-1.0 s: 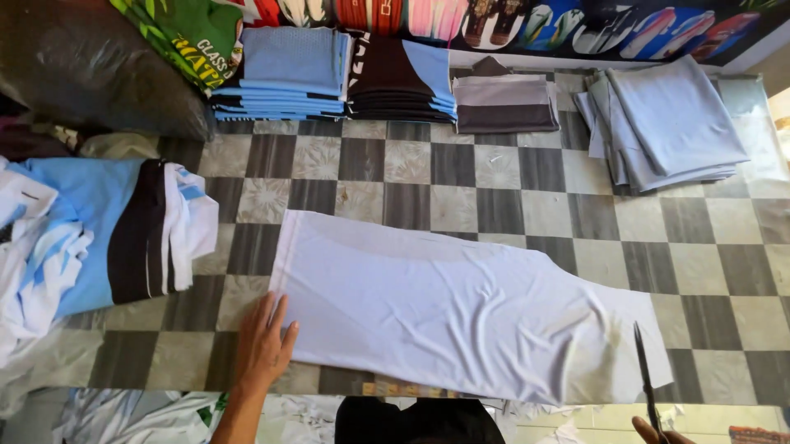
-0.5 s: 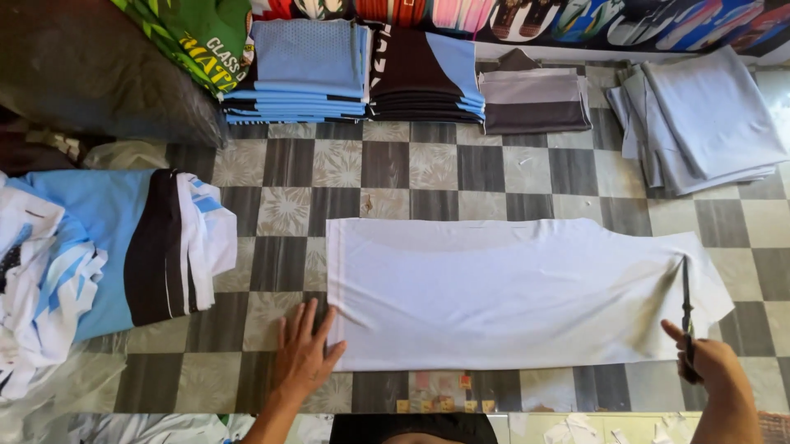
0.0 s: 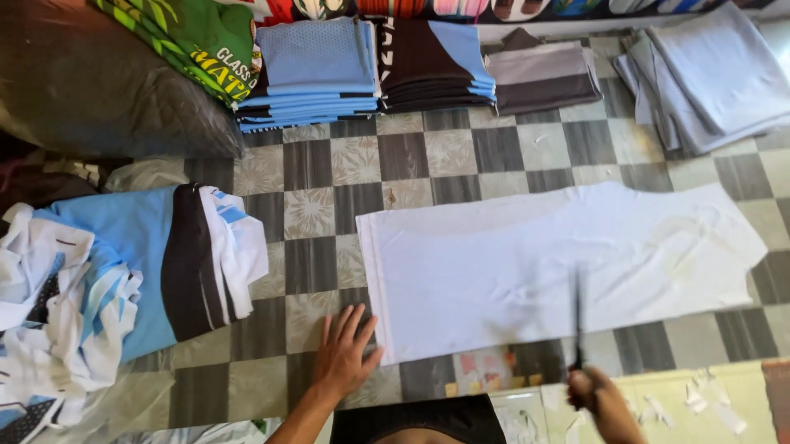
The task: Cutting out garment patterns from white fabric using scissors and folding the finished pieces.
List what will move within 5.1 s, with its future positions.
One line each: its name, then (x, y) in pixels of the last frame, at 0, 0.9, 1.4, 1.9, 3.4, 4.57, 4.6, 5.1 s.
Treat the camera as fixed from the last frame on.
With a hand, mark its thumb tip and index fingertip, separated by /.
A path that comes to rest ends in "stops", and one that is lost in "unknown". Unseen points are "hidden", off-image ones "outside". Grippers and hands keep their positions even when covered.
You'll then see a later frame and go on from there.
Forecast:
black scissors: (579, 352) (430, 437) (434, 434) stops
left hand: (382, 344)/(376, 313) (367, 217)/(366, 219) (371, 219)/(370, 220) (369, 218)/(369, 216) (368, 221)/(369, 215) (370, 221)/(373, 222) (370, 220)/(373, 222) (360, 217)/(363, 221)
right hand: (575, 374)/(574, 383) outside outside outside outside stops

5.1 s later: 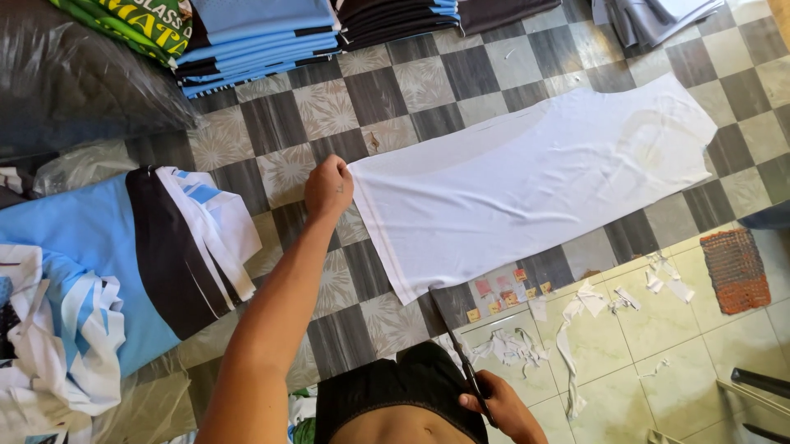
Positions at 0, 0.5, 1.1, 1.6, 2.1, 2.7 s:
white fabric garment piece: (531, 185) (528, 185) (523, 184) (514, 182) stops
black scissors: (463, 359) (475, 344) (465, 390) (446, 365) (433, 351) (431, 347)
left hand: (341, 170)/(345, 174) (344, 173)/(346, 174) (355, 181)/(343, 176) (398, 293)/(385, 259) (402, 303)/(383, 259) (405, 306)/(380, 258)
right hand: (457, 395)/(472, 395) (479, 386)/(483, 391) (476, 424)/(478, 425) (450, 401)/(453, 401) (432, 383)/(441, 384) (429, 377)/(438, 381)

